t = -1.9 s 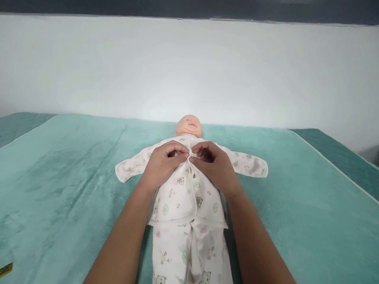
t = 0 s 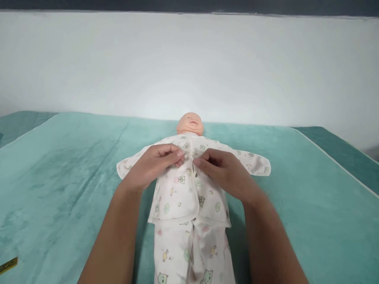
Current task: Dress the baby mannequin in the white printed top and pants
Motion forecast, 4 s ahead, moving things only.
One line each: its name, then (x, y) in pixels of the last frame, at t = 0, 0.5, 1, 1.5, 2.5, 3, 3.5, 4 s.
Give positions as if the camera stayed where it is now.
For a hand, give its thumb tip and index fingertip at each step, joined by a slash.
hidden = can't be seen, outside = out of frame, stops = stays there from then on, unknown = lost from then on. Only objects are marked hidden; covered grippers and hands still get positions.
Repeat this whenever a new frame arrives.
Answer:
white printed baby top: (190, 179) (192, 181) (192, 181) (191, 183) (192, 187) (192, 190) (192, 189) (191, 193)
left hand: (185, 153)/(181, 165) (192, 175)/(189, 181) (193, 178)/(190, 181) (195, 176)/(189, 178) (197, 178)/(190, 176) (197, 186)/(190, 176) (191, 181)/(190, 175) (187, 183)/(190, 174)
right hand: (194, 161)/(206, 172) (203, 181)/(204, 181) (200, 171)/(208, 179) (194, 173)/(200, 179) (195, 185)/(198, 179) (192, 187)/(199, 179) (196, 182)/(199, 179) (191, 186)/(205, 186)

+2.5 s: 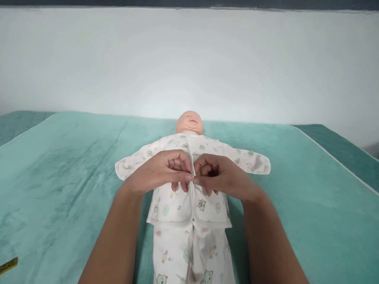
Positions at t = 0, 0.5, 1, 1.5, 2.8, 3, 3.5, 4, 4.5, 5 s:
left hand: (196, 178)/(189, 176) (196, 185)/(189, 175) (190, 180)/(189, 174) (186, 183)/(189, 173) (154, 215)/(158, 207) (151, 233)/(156, 215) (142, 228)/(146, 227) (143, 229)/(146, 231) (139, 234)/(150, 227) (133, 183)/(123, 169)
right hand: (194, 184)/(197, 178) (191, 187)/(198, 178) (195, 182)/(198, 179) (190, 186)/(204, 186) (221, 223)/(217, 205) (224, 235)/(220, 214) (243, 241)/(236, 226) (211, 225)/(201, 222) (199, 236)/(193, 238) (261, 176)/(269, 167)

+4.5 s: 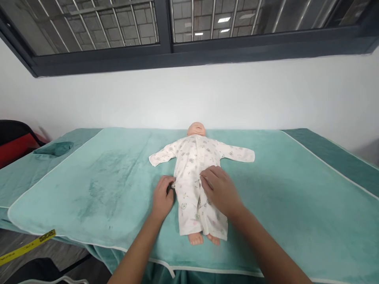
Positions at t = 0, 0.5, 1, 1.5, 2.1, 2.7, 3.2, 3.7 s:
left hand: (169, 191)/(175, 187) (162, 167)/(156, 158) (149, 156)/(150, 148) (149, 159)/(152, 151) (169, 175)/(173, 171) (195, 233)/(193, 216) (186, 233)/(191, 240) (190, 246)/(199, 243)
right hand: (204, 179)/(201, 183) (245, 159)/(253, 155) (249, 150)/(250, 151) (244, 154)/(240, 149) (234, 167)/(232, 165) (218, 240)/(220, 219) (219, 249)/(208, 250) (223, 251)/(218, 250)

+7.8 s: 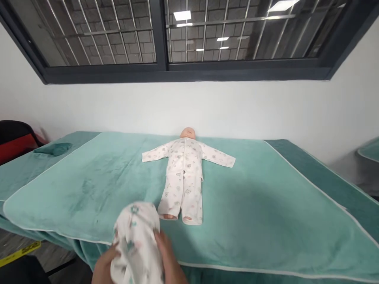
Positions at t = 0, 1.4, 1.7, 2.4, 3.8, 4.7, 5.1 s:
white garment with teal print: hidden (247, 186) (245, 182) (239, 172) stops

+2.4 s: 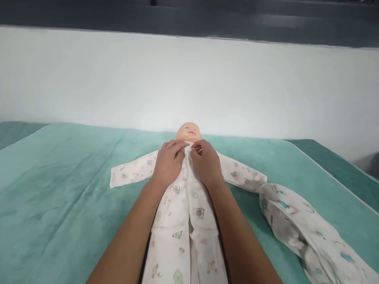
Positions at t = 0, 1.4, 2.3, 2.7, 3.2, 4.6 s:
left hand: (181, 152)/(192, 148) (184, 169)/(195, 165) (183, 167)/(193, 163) (189, 183)/(195, 186) (198, 190)/(194, 190) (194, 183)/(195, 185)
right hand: (195, 153)/(193, 152) (204, 161)/(205, 165) (198, 171)/(199, 173) (209, 165)/(211, 169) (196, 196)/(210, 205) (199, 183)/(198, 188)

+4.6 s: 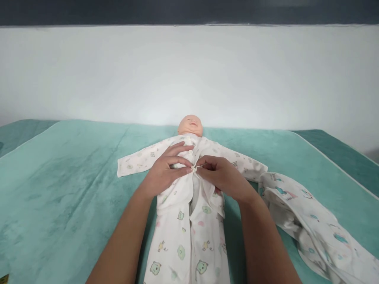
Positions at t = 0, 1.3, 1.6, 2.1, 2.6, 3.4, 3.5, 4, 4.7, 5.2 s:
white printed baby top: (191, 174) (189, 174) (172, 170) (227, 183) (227, 165) (219, 155) (220, 156) (161, 179) (156, 183) (229, 184)
baby mannequin: (191, 161) (191, 161) (191, 161) (191, 161) (191, 161) (189, 163) (190, 163) (202, 162) (193, 164) (192, 163)
left hand: (193, 169)/(194, 171) (190, 169)/(194, 174) (169, 153)/(173, 153) (121, 163)/(124, 161) (166, 148)/(168, 143) (150, 147)/(153, 146) (150, 151)/(153, 147) (148, 148)/(153, 145) (148, 158)/(153, 154) (186, 149)/(193, 144)
right hand: (198, 169)/(197, 174) (196, 162)/(200, 169) (211, 155)/(214, 163) (273, 192)/(271, 192) (189, 152)/(185, 148) (158, 154)/(159, 153) (156, 156)/(157, 155) (168, 145)/(170, 143) (206, 144)/(200, 138) (230, 152)/(222, 139)

